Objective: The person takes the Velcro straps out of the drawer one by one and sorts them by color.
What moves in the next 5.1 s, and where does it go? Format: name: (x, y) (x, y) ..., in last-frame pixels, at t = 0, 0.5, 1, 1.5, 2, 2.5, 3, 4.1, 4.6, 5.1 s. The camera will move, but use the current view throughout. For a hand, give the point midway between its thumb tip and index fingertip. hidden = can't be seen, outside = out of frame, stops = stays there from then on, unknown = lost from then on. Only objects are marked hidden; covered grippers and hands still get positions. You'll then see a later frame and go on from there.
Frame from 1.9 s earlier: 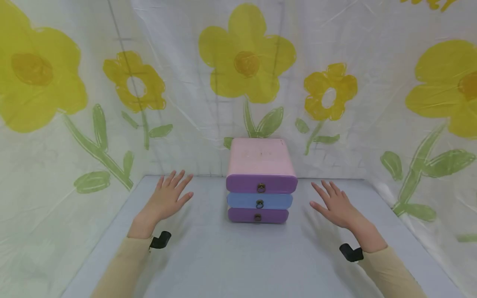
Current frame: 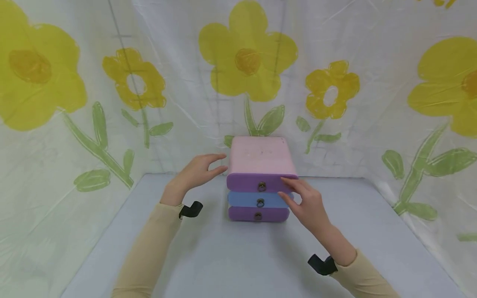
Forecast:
purple drawer with ring pull: (262, 182) (262, 182) (262, 182) (262, 182) (263, 182) (263, 183) (263, 185) (265, 193) stops
right hand: (278, 188) (268, 193) (261, 195) (256, 193) (257, 194) (258, 194) (259, 199) (262, 210) stops

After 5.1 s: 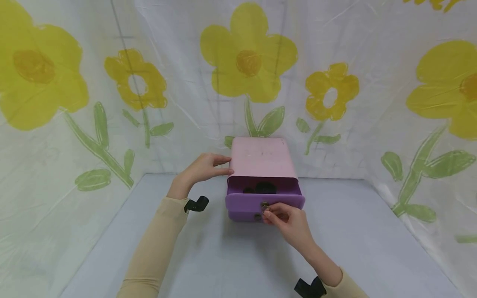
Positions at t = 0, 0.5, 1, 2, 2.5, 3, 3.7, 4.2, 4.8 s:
purple drawer with ring pull: (265, 196) (265, 200) (265, 202) (267, 210) stops
right hand: (262, 214) (263, 218) (262, 220) (264, 229) (264, 231) (264, 230) (274, 233) (288, 229) (304, 213)

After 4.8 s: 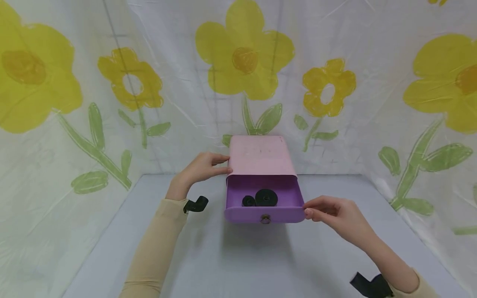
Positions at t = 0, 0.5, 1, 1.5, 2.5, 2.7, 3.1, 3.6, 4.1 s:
right hand: (304, 211) (305, 196) (293, 188) (281, 189) (266, 194) (266, 195) (263, 197) (262, 199) (262, 201)

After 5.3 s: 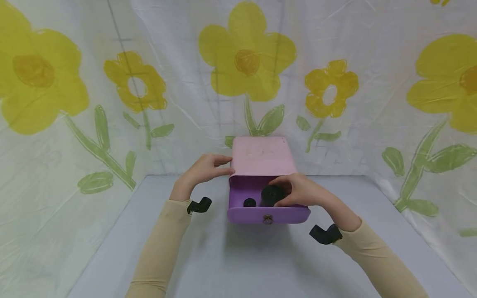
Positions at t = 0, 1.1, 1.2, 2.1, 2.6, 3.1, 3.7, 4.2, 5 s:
large black Velcro roll: (273, 195) (292, 188) (294, 188) (310, 184) (316, 186) (320, 189) (322, 193) (323, 195) (323, 200)
right hand: (269, 197) (288, 188) (290, 188) (306, 184) (313, 185) (317, 188) (319, 192) (321, 194) (320, 199)

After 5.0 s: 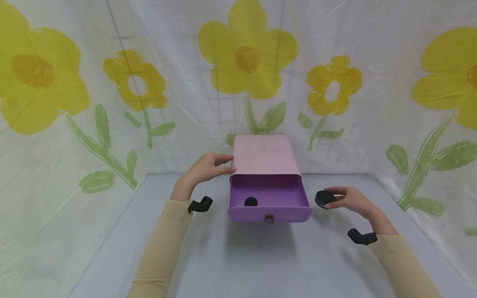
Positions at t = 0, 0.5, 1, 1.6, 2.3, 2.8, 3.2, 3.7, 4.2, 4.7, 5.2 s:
right hand: (322, 198) (322, 200) (322, 205) (321, 207) (325, 201) (328, 192) (326, 185) (317, 180) (303, 180) (282, 185) (263, 191)

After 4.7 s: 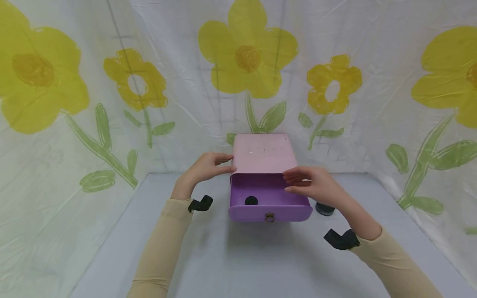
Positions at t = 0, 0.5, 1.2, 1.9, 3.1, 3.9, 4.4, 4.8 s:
small black Velcro roll: (251, 200) (251, 200) (251, 200) (251, 202) (261, 192) (288, 179) (308, 177) (320, 179)
right hand: (282, 184) (263, 190) (252, 199) (250, 203) (258, 196) (286, 181) (306, 180) (319, 181)

